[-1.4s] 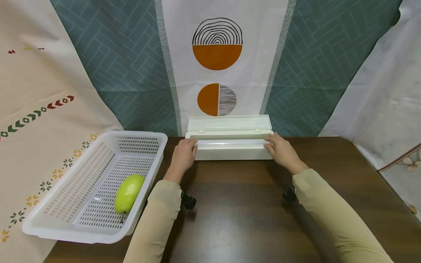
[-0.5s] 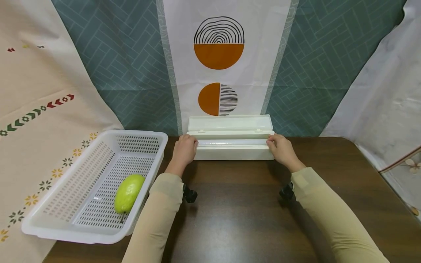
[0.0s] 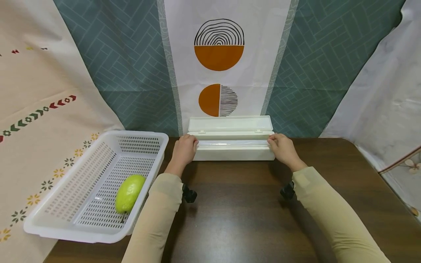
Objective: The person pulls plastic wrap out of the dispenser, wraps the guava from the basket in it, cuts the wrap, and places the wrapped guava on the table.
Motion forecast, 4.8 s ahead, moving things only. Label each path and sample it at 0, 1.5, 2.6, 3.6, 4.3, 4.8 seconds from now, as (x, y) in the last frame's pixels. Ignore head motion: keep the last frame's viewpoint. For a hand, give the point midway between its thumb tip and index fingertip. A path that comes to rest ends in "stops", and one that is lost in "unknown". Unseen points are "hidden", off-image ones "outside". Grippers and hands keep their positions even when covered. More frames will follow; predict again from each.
left hand: (195, 142) (194, 140) (194, 138) (194, 137) stops
right hand: (268, 140) (270, 139) (271, 137) (272, 136) stops

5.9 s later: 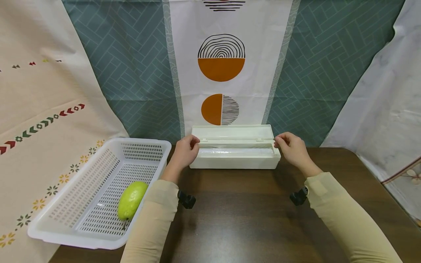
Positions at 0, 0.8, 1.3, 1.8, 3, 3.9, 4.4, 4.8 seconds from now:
left hand: (196, 143) (195, 138) (194, 139) (194, 137) (193, 135) stops
right hand: (275, 139) (276, 137) (277, 137) (278, 136) (280, 134) (281, 133) stops

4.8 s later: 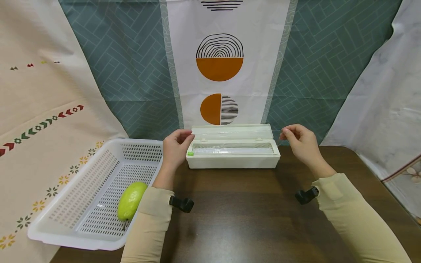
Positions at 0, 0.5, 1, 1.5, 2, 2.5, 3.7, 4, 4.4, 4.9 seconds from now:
right hand: (281, 131) (282, 130) (283, 130) (285, 129) (286, 128) (286, 127) (288, 125) stops

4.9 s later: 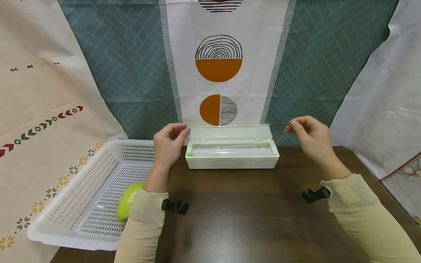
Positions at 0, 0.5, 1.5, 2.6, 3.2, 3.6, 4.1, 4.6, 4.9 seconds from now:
clear plastic wrap: (236, 137) (236, 136) (236, 136) (236, 144) (237, 151) (236, 158) (237, 164) (238, 169) (238, 172)
left hand: (186, 127) (185, 127) (184, 126) (188, 134) (190, 140) (192, 145) (197, 154) (199, 164) (199, 169)
right hand: (289, 124) (290, 123) (293, 122) (290, 131) (286, 139) (285, 143) (283, 152) (283, 163) (281, 169)

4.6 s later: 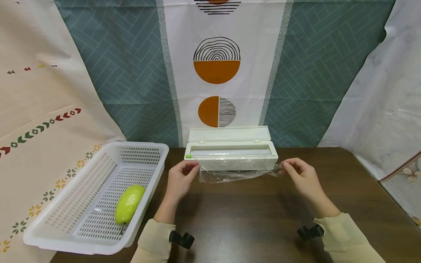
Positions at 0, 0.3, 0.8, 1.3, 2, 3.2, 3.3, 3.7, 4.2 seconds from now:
clear plastic wrap: (236, 171) (236, 173) (236, 176) (236, 179) (237, 184) (236, 189) stops
left hand: (197, 166) (197, 170) (197, 176) (196, 178) (201, 197) (193, 218) (193, 218) (195, 214) (190, 193)
right hand: (281, 165) (279, 170) (277, 180) (276, 185) (278, 196) (283, 220) stops

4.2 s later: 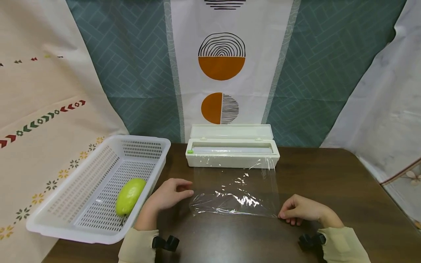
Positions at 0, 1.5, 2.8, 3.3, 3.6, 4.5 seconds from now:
left hand: (190, 189) (165, 167) (142, 171) (135, 176) (130, 183) (129, 192)

